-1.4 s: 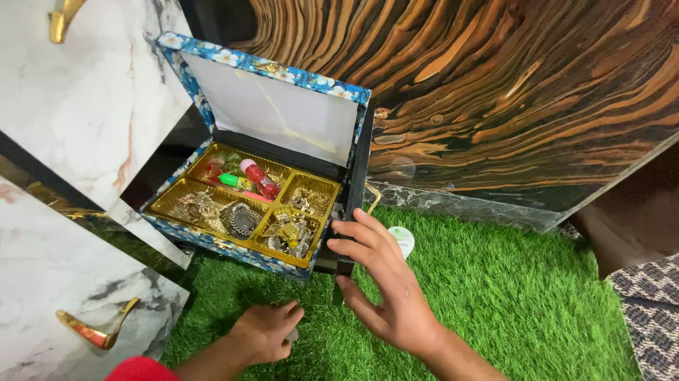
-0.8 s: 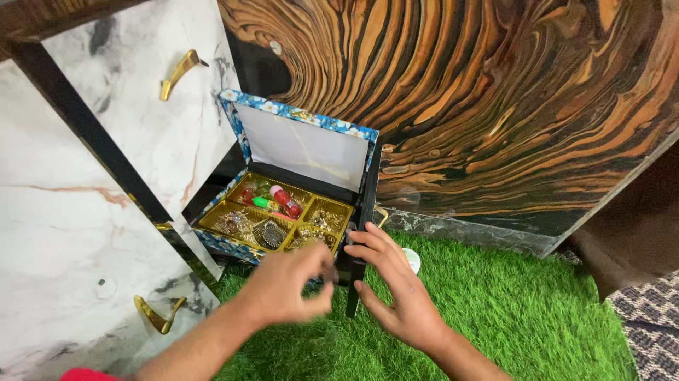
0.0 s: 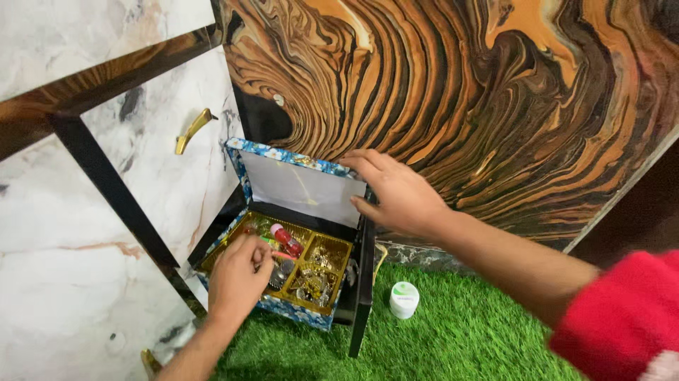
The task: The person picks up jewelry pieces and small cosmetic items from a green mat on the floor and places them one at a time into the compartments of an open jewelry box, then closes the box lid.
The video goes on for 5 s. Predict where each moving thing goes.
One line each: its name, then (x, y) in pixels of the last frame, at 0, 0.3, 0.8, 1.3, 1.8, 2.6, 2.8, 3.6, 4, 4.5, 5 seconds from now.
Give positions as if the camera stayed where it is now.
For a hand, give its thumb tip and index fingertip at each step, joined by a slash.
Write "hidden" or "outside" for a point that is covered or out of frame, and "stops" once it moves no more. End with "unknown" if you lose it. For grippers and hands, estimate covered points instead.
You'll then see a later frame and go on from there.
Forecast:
small silver-capped cosmetic jar: (297, 279) (284, 266) (284, 266) (284, 266) hidden hidden hidden hidden hidden hidden hidden
blue floral jewelry box: (289, 239) (285, 241) (282, 244) (277, 254) (274, 253) (277, 257) (276, 257) (283, 255) stops
left hand: (271, 259)/(266, 254) (270, 282)/(265, 278) (282, 316)/(275, 277) (289, 319)/(280, 288) (297, 322)/(289, 277) (289, 309)/(296, 266) (286, 311)/(290, 276) (288, 309)/(281, 262) (278, 307)/(270, 261) (284, 304)/(271, 262) (290, 300)/(267, 259)
right hand: (357, 203)/(349, 167) (349, 190)/(342, 169) (336, 217)/(334, 194) (341, 253)/(332, 227) (336, 285)/(328, 265) (348, 308)/(358, 296) (346, 307)/(358, 295) (375, 281)/(371, 255) (375, 262)/(369, 252) (341, 221)/(347, 211) (285, 230)/(310, 204)

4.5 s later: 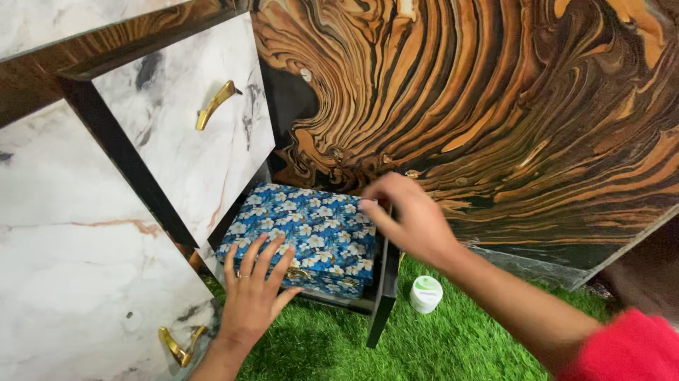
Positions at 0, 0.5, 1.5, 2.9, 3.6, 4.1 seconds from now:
blue floral jewelry box: (302, 237) (301, 237) (302, 234) (274, 223) hidden hidden
marble-front drawer with gold handle: (389, 256) (389, 256) (389, 256) (334, 238) (263, 223) (250, 225)
left hand: (302, 293)/(290, 248) (309, 289)/(286, 245) (309, 289)/(287, 243) (284, 303)/(268, 276) (283, 320)/(278, 279) (267, 305)/(246, 258)
right hand: (368, 210)/(374, 200) (306, 215)/(333, 189) (352, 207)/(357, 200) (340, 264)/(344, 246) (270, 249)/(284, 232) (254, 245)/(272, 230)

